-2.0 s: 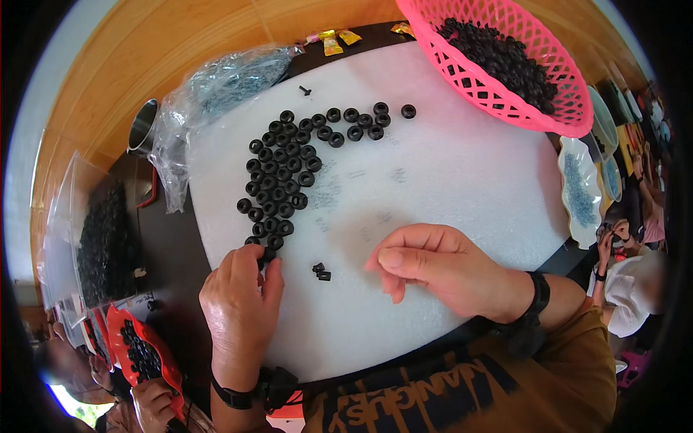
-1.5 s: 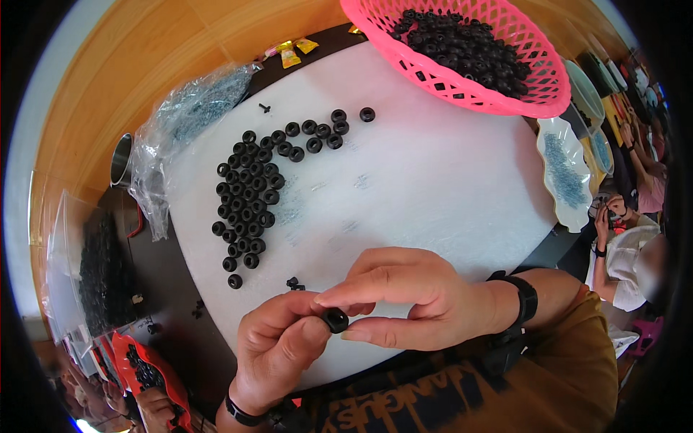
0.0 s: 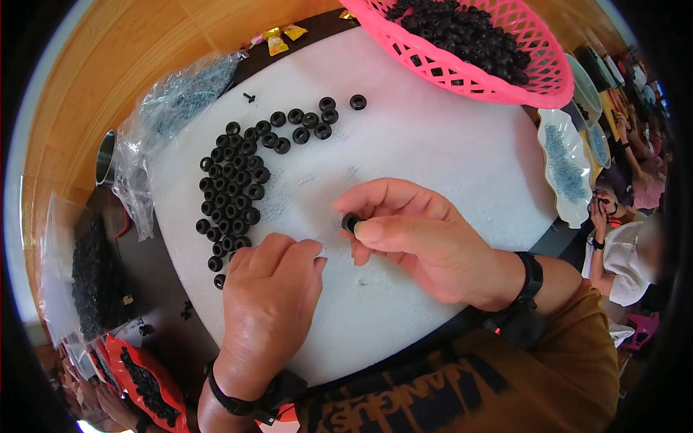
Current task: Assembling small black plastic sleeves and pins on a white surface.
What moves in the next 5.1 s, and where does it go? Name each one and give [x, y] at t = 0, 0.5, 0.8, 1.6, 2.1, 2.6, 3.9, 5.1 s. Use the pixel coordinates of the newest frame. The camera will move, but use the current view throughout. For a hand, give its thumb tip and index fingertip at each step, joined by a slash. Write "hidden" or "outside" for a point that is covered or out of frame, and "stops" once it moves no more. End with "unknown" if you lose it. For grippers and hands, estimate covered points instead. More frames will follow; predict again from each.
black round plastic sleeve: [352, 224] [347, 256] [342, 285] [341, 292] [346, 268] [341, 280] [336, 298] [337, 292]
small black plastic pin: [287, 289] [287, 289] [287, 289] [287, 289] [287, 289] hidden [312, 302] [326, 292]
tiny metal spring: hidden hidden [323, 295] [336, 279] [345, 267] [337, 281] [332, 300] hidden
left hand: [311, 267]/[311, 251] [306, 255]/[311, 244] [305, 306]/[306, 290] [334, 306]/[331, 295] [252, 284]/[245, 272] [282, 301]/[290, 284] [309, 314]/[302, 288] [319, 305]/[315, 279]
right hand: [367, 226]/[341, 210] [360, 269]/[333, 246] [352, 314]/[326, 279] [357, 293]/[324, 288] [368, 265]/[329, 253] [361, 283]/[325, 271] [356, 290]/[330, 293] [353, 296]/[337, 293]

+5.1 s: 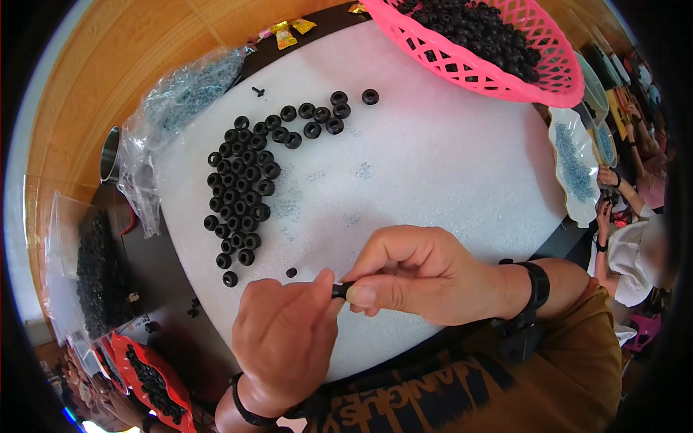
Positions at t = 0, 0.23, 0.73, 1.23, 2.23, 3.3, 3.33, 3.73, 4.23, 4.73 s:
black round plastic sleeve: [350, 290] [349, 301] [349, 301] [354, 307] [353, 295] [352, 307] [353, 307] [351, 307] [346, 316] [346, 319]
small black plastic pin: [338, 290] [337, 300] [344, 302] [334, 306] [337, 294] hidden hidden hidden hidden [339, 315]
left hand: [330, 303]/[327, 278] [327, 313]/[324, 283] [331, 303]/[332, 288] [329, 313]/[324, 290] [337, 306]/[331, 277] [356, 309]/[340, 288] [358, 308]/[341, 288] [355, 310]/[341, 288] [362, 316]/[331, 304] [354, 315]/[319, 312]
right hand: [366, 295]/[349, 291] [364, 301]/[351, 298] [367, 296]/[358, 302] [368, 319]/[349, 303] [364, 314]/[350, 296] [367, 318]/[349, 313] [366, 319]/[349, 315] [364, 307]/[359, 316] [358, 324]/[346, 323] [360, 324]/[352, 331]

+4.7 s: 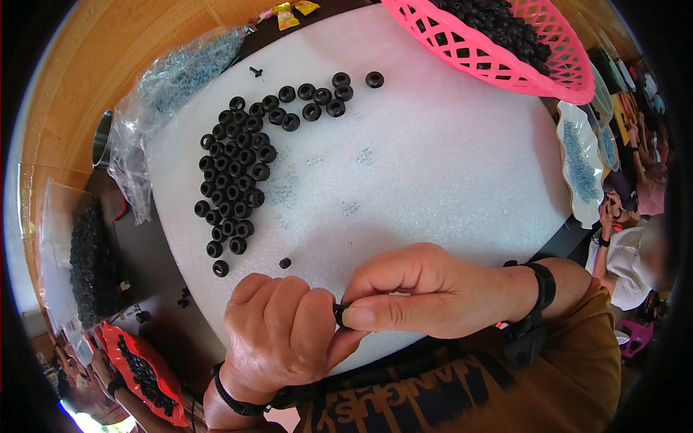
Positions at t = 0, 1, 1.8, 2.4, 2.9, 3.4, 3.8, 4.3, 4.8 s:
black round plastic sleeve: [342, 315] [350, 323] [389, 259] hidden hidden hidden hidden hidden hidden
small black plastic pin: [336, 311] [338, 320] [373, 244] hidden hidden hidden hidden hidden hidden
black round plastic sleeve: [220, 268] [220, 268] [220, 268] [220, 268] [227, 264] [270, 309] [334, 321] [339, 315] [349, 328]
left hand: [351, 311]/[314, 307] [369, 319]/[328, 314] [243, 299]/[264, 313] [214, 282]/[211, 289] [230, 273]/[214, 256] [283, 316]/[251, 300] [334, 315]/[318, 310] [336, 324]/[324, 307] [247, 267]/[231, 258]
right hand: [357, 321]/[348, 328] [361, 312]/[363, 335] [411, 235]/[377, 262] [501, 51]/[442, 61] [364, 232]/[346, 247] [350, 317]/[328, 298] [355, 344]/[343, 321] [359, 321]/[332, 317] [363, 335]/[340, 328]

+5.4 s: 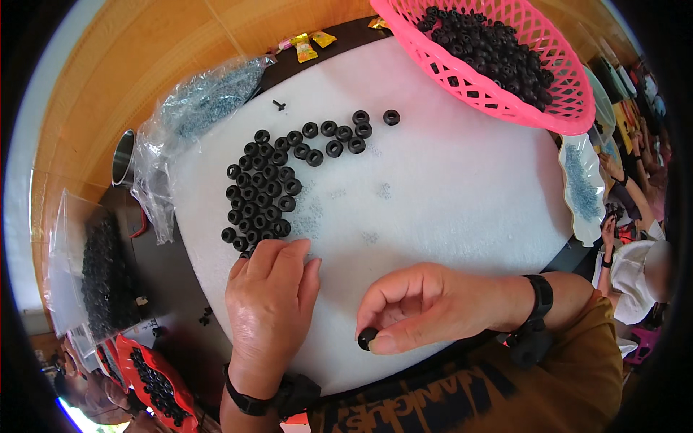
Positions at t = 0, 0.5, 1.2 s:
black round plastic sleeve: [368, 339] [367, 305] [364, 317]
tiny metal spring: hidden [322, 299] [353, 322]
left hand: [310, 267]/[304, 249] [313, 301]/[313, 285] [342, 328]/[343, 303]
right hand: [382, 348]/[358, 336] [384, 305]/[358, 301] [381, 325]/[355, 311]

